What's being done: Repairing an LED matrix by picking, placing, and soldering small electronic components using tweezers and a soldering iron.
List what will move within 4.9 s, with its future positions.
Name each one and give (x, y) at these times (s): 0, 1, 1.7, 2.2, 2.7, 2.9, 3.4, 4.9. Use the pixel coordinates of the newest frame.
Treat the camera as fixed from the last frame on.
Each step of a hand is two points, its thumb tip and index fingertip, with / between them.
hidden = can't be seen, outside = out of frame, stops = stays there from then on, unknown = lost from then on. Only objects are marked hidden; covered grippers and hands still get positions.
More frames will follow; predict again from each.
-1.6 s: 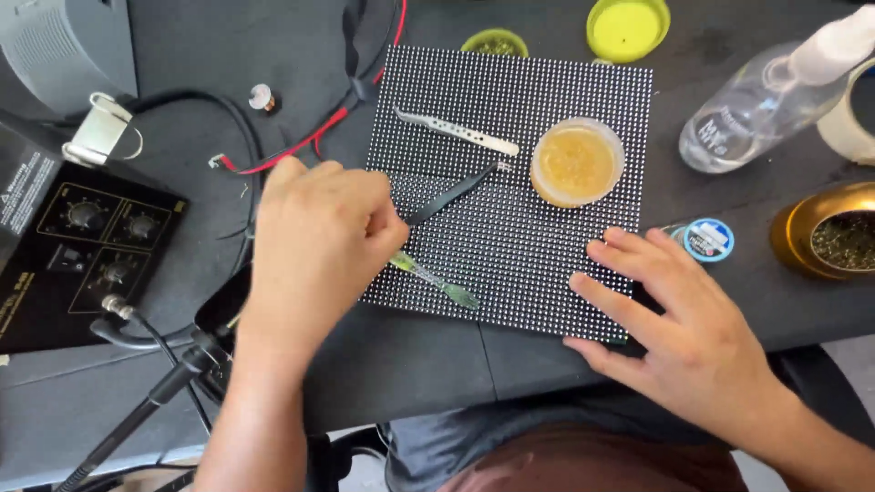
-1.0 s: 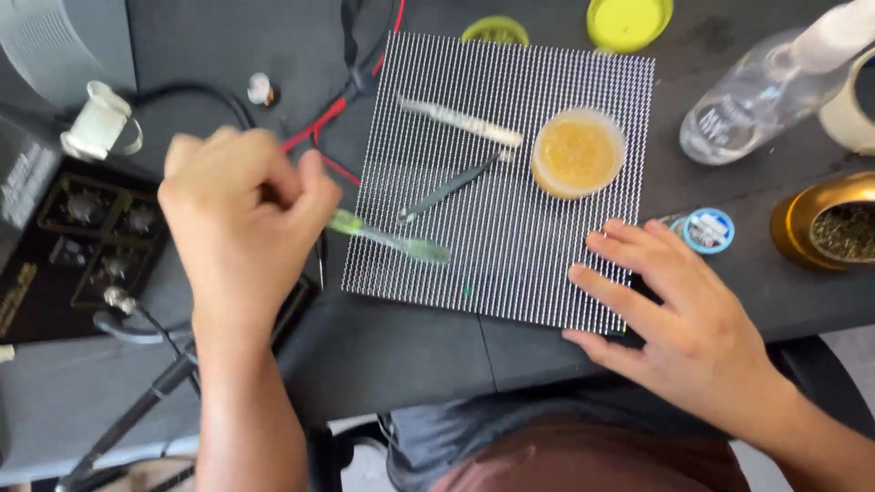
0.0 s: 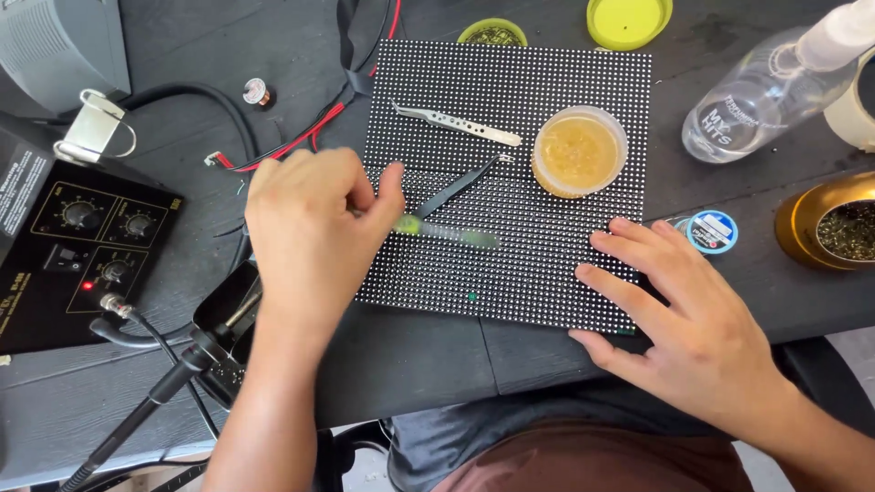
green toothbrush: (407, 225) (403, 210) (396, 138) (372, 125) (349, 113) (335, 107) (339, 103) (318, 155)
left hand: (392, 172)/(356, 217) (415, 197)/(370, 201) (397, 175)/(385, 173) unknown
right hand: (576, 328)/(584, 275) (667, 325)/(629, 299) (737, 381)/(688, 334) (732, 379)/(709, 370) (808, 409)/(759, 390) (795, 407)/(741, 369) (748, 412)/(737, 392) (630, 373)/(649, 330)

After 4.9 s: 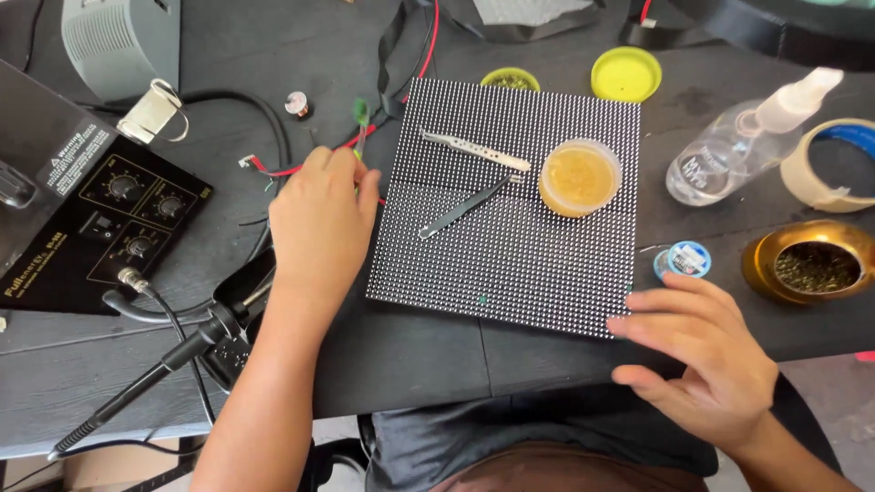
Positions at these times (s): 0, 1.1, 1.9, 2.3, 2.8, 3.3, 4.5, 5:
black tweezers: (465, 206) (481, 203) (597, 331) (532, 300) (437, 255) (490, 321) (519, 312) (523, 317)
round clear tub of amber flux: (580, 178) (580, 178) (580, 178) (580, 178) (575, 184) (588, 277) (576, 301) (577, 280)
left hand: (376, 172)/(356, 189) (471, 204)/(461, 202) (576, 338)/(534, 336) unknown
right hand: (618, 368)/(636, 330) (590, 327)/(592, 317) (689, 345)/(649, 322) (640, 305)/(681, 290) (554, 232)/(593, 123) (557, 323)/(611, 225) (555, 338)/(607, 230) (572, 310)/(596, 230)

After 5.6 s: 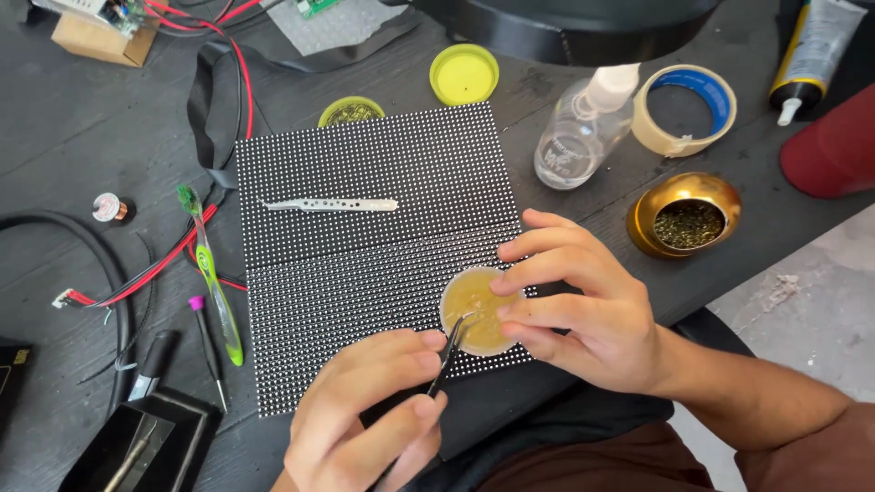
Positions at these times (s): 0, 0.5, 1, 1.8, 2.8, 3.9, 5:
black tweezers: (435, 383) (441, 394) (427, 378) (386, 394) (428, 396) (436, 385) (421, 376)
round clear tub of amber flux: (481, 310) (478, 312) (478, 312) (478, 312) (485, 334) (472, 317) (473, 310)
left hand: (437, 405)/(430, 402) (454, 408)/(434, 407) (437, 393)/(412, 396) (397, 388)/(405, 374) (431, 413)/(434, 397) (440, 421)/(444, 394) (425, 385)/(428, 375)
right hand: (513, 328)/(509, 319) (874, 349)/outside (725, 313)/(755, 317) (710, 338)/(732, 348) (474, 400)/(476, 281) (477, 397)/(458, 295) (545, 264)/(578, 200)

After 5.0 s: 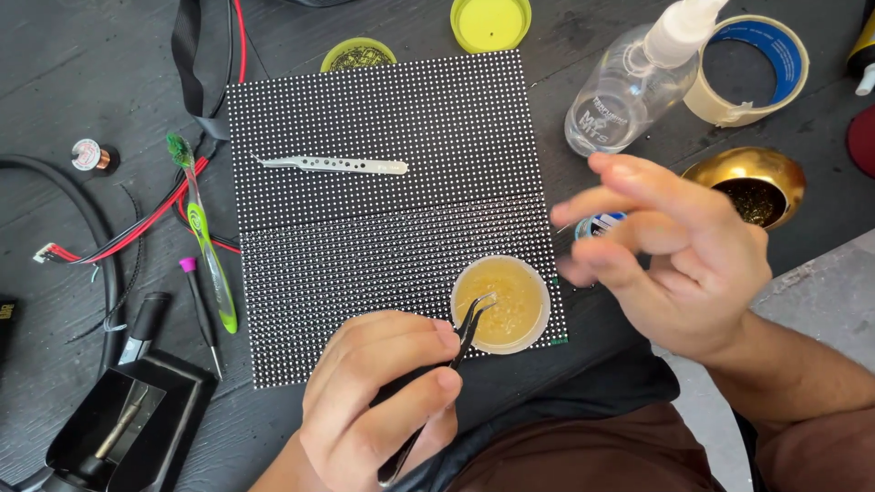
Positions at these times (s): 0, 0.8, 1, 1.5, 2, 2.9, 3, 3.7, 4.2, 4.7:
black tweezers: (437, 376) (452, 383) (453, 384) (457, 392) (456, 392) (457, 393) (455, 391) (371, 386) (250, 344) (289, 358)
round clear tub of amber flux: (500, 303) (498, 312) (497, 313) (497, 314) (495, 313) (496, 314) (496, 314) (499, 312) (502, 254) (482, 240)
left hand: (441, 386)/(446, 376) (464, 394)/(458, 380) (465, 398)/(460, 386) (464, 406)/(460, 393) (462, 406)/(459, 393) (462, 410)/(461, 396) (461, 410)/(459, 395) (404, 386)/(392, 384) (266, 345)/(234, 341) (311, 363)/(288, 352)
right hand: (582, 250)/(635, 177) (488, 353)/(494, 275) (488, 358)/(493, 279) (483, 358)/(493, 277) (485, 357)/(490, 276) (486, 358)/(490, 277) (483, 359)/(490, 276) (482, 366)/(493, 269) (489, 299)/(499, 220) (476, 311)/(496, 228)

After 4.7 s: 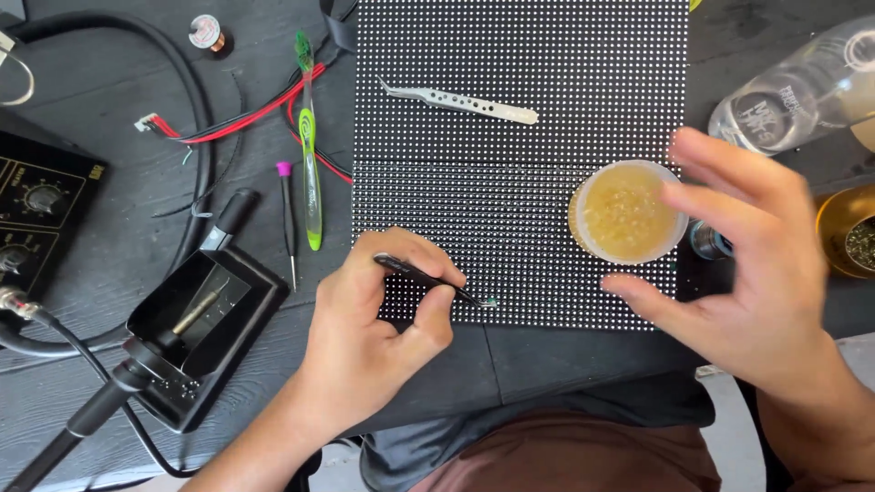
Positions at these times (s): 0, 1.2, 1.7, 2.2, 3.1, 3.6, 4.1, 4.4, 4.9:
black tweezers: (427, 279) (416, 284) (416, 286) (410, 298) (446, 264) (449, 256) (452, 248) stops
left hand: (443, 291)/(433, 272) (430, 303)/(431, 283) (429, 304)/(430, 288) (426, 312)/(422, 297) (447, 278)/(457, 254) (484, 242)/(483, 229) (500, 215)/(496, 219) (461, 254)/(466, 254) (456, 276)/(468, 266)
right hand: (615, 282)/(678, 197) outside/(547, 422) outside/(539, 426) outside/(542, 421) (494, 480)/(569, 409) (564, 342)/(514, 293) unknown

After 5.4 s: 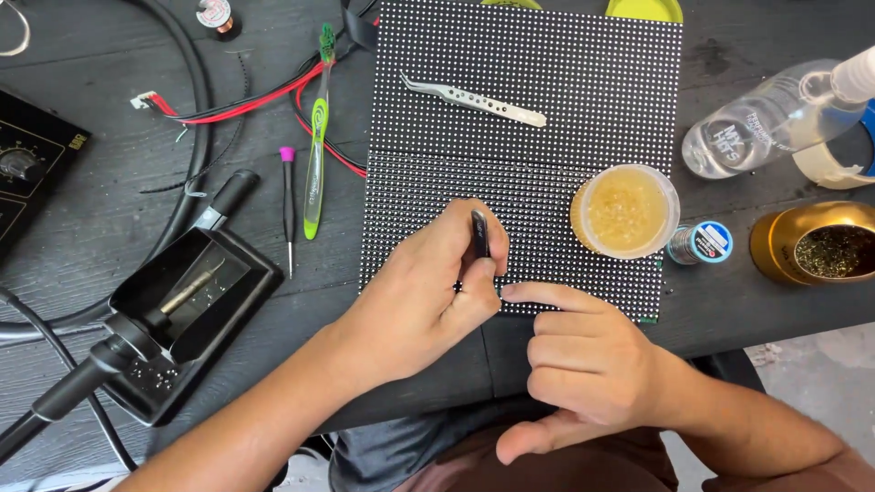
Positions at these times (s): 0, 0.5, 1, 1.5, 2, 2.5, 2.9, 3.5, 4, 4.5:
black tweezers: (481, 242) (480, 239) (458, 227) (434, 210) (431, 207) (459, 211) (471, 221) (466, 227) (421, 208) (432, 241)
left hand: (481, 268)/(494, 256) (479, 267)/(491, 260) (459, 256)/(468, 251) (442, 238)/(452, 233) (443, 231)/(452, 230) (465, 234)/(474, 230) (486, 235)/(483, 221) (487, 233)/(479, 218) (449, 223)/(441, 204) (457, 243)/(461, 234)
right hand: (499, 457)/(562, 398) (483, 479)/(545, 394) (469, 486)/(533, 398) outside/(519, 405) outside/(535, 430) outside/(693, 466) outside/(822, 432) outside/(843, 386) outside outside

